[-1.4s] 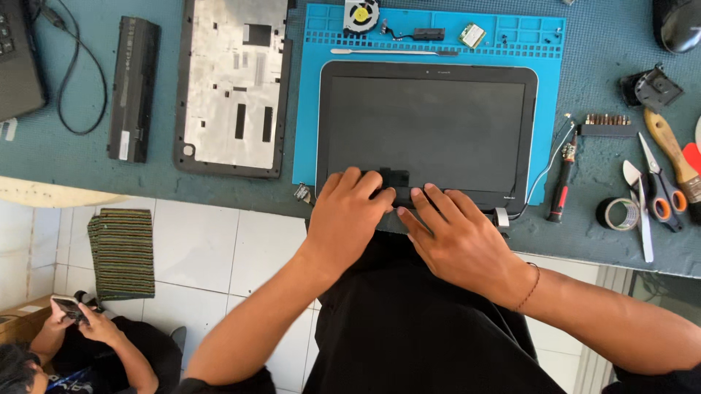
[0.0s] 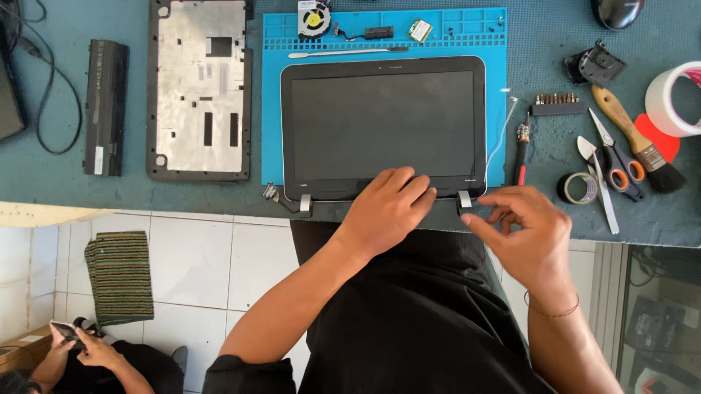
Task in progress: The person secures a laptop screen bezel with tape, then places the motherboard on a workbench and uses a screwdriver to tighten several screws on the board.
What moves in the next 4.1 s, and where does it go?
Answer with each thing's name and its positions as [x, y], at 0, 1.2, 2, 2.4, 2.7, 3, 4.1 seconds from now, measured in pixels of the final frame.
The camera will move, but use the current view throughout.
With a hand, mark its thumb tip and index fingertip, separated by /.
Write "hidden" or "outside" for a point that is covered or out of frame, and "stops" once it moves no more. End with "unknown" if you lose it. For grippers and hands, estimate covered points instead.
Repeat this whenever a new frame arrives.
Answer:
left hand: [413, 189]/[422, 194] [322, 229]/[321, 234] [312, 216]/[308, 214] [324, 213]/[311, 212] [437, 209]/[435, 199] [457, 195]/[461, 192] [456, 196]/[458, 193]
right hand: [465, 214]/[482, 204] [455, 202]/[468, 196] [467, 224]/[468, 194] [464, 219]/[463, 198] [464, 218]/[464, 198] [465, 217]/[469, 202] [467, 215]/[467, 205]

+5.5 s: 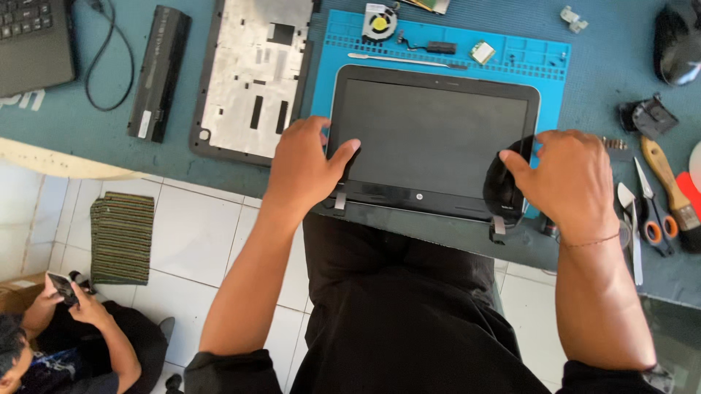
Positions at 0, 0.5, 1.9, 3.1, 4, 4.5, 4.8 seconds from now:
laptop screen with black bezel: [430, 141] [431, 144] [233, 98] stops
left hand: [355, 142]/[329, 124] [334, 145]/[322, 151] [220, 180]/[213, 196] [468, 250]/[454, 214] [559, 245]/[571, 239] outside outside
right hand: [506, 157]/[537, 155] [534, 140]/[544, 148] outside/[267, 10] [540, 240]/[551, 238] [611, 259]/[607, 262] outside outside

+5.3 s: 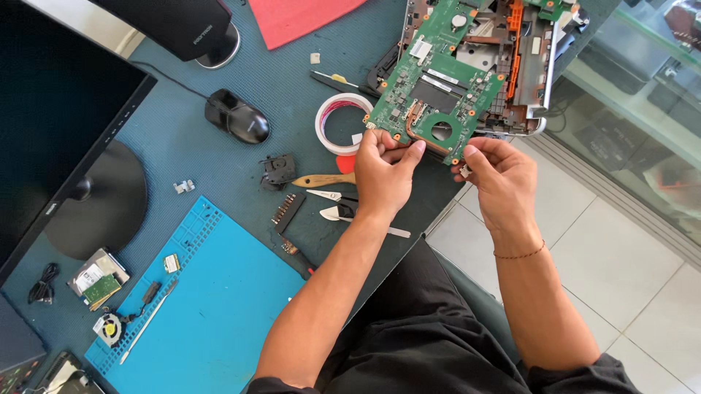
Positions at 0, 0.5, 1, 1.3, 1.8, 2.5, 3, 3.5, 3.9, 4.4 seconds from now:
green laptop motherboard: [436, 88] [432, 87] [432, 74] [404, 85] [260, 241] [214, 348] [226, 330] [224, 324] [211, 326] [216, 322]
left hand: [419, 145]/[393, 147] [421, 134]/[393, 122] [419, 135]/[385, 110] [376, 166]/[348, 138] [256, 337]/[216, 313] outside outside outside outside [163, 386]/[157, 391]
right hand: [470, 149]/[470, 145] [462, 150]/[460, 148] [455, 138]/[459, 121] [417, 168]/[428, 136] [285, 335]/[279, 298] [253, 351]/[239, 333] [251, 354]/[236, 346] [254, 348]/[242, 338] [236, 348]/[230, 333] [228, 360]/[229, 336]

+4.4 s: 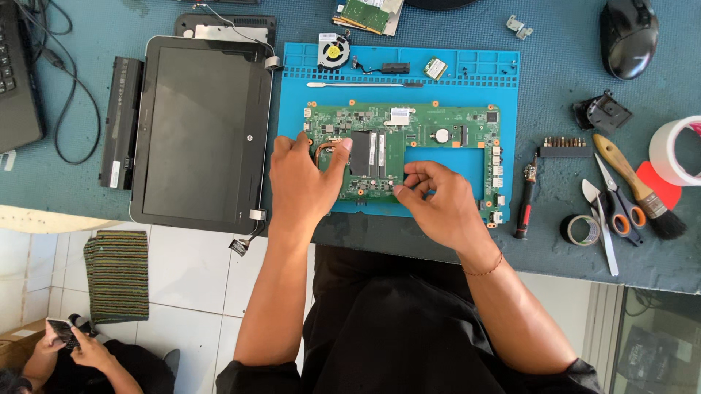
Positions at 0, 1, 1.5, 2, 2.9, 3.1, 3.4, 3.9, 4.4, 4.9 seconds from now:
left hand: [345, 143]/[306, 137] [316, 168]/[315, 153] [342, 181]/[328, 162] [348, 190]/[330, 169] [345, 189]/[315, 162] [338, 187]/[308, 157] [330, 182]/[313, 149] [323, 161]/[315, 136] [306, 149]/[314, 141] [303, 152]/[311, 140]
right hand: [403, 186]/[408, 170] [397, 207]/[410, 175] [528, 188]/[542, 178] [531, 186]/[538, 176] [529, 176]/[535, 177] [538, 167]/[542, 172] [387, 152]/[382, 138] [346, 147]/[335, 127] [342, 143]/[330, 129] [343, 141]/[332, 131]

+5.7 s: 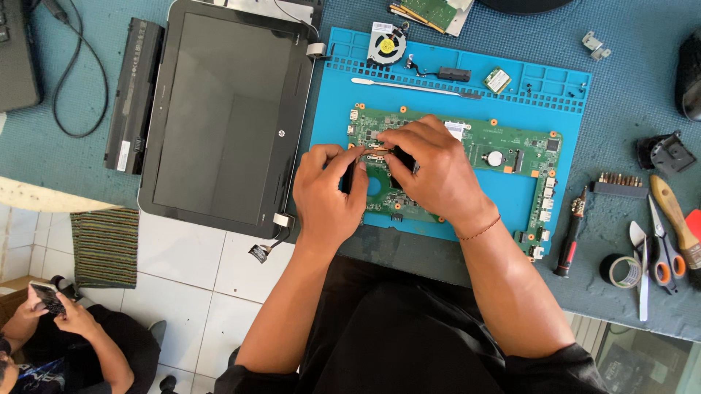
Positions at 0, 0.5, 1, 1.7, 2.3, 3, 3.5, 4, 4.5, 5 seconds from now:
left hand: [358, 159]/[364, 150] [358, 160]/[364, 151] [360, 161]/[362, 147] [414, 135]/[403, 104] [416, 129]/[394, 88] [396, 129]/[392, 108] [389, 137]/[391, 117] [408, 141]/[406, 136] [402, 72]/[409, 75] [417, 69]/[425, 58]
right hand: [389, 152]/[380, 140] [389, 154]/[380, 141] [390, 155]/[381, 139] [441, 80]/[437, 58] [442, 72]/[441, 53] [420, 74]/[417, 72] [443, 74]/[438, 80] [479, 197]/[482, 197] [512, 200]/[509, 188] [556, 213]/[560, 200]

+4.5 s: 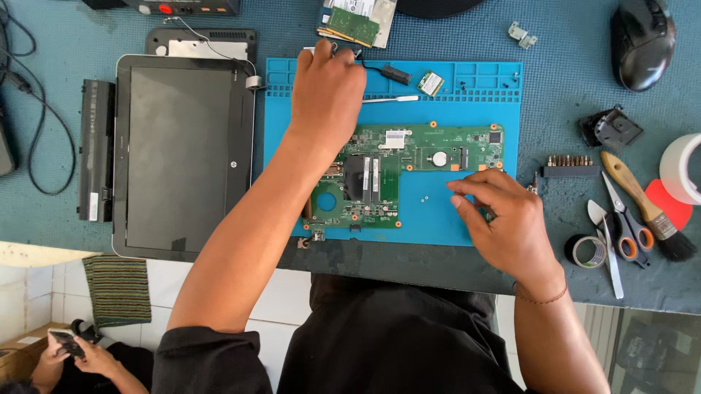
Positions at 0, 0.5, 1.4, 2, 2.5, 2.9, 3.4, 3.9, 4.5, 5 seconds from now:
black and red screwdriver: hidden hidden [554, 222] [453, 268] [441, 278] [435, 278] [436, 274] [432, 274] [429, 272] [409, 252]
tiny silver screw: hidden hidden hidden [385, 257] [374, 274] [369, 274] [364, 274] [362, 274] [360, 276] [340, 268]
left hand: [344, 88]/[350, 90] [354, 84]/[359, 73] [425, 208]/[417, 219] [385, 263]/[378, 258] [377, 277]/[369, 275] [369, 276]/[364, 275] [365, 275]/[360, 272] [362, 275]/[357, 274] [360, 272]/[357, 275] [338, 266]/[335, 270]
right hand: [455, 198]/[451, 187] [496, 206]/[497, 193] [555, 226]/[554, 223] [462, 272]/[458, 261] [452, 276]/[449, 270] [447, 275]/[444, 269] [448, 273]/[444, 267] [444, 272]/[441, 267] [442, 264]/[436, 270] [420, 259]/[424, 234]

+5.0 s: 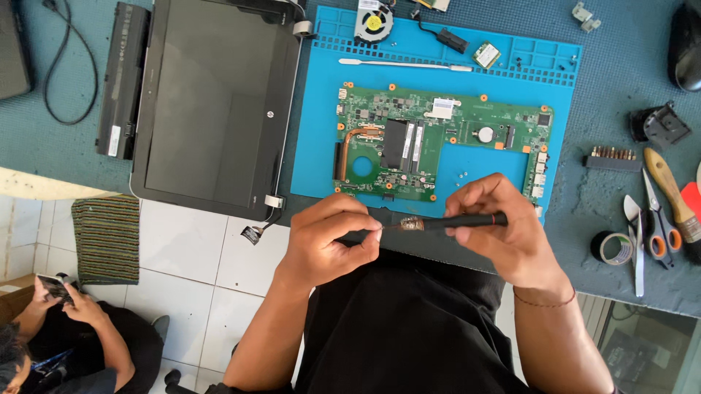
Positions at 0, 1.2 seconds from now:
black and red screwdriver: [451, 222] [443, 86]
left hand: [380, 226]/[377, 229] [368, 143]/[370, 128]
right hand: [460, 231]/[469, 205] [448, 95]/[489, 52]

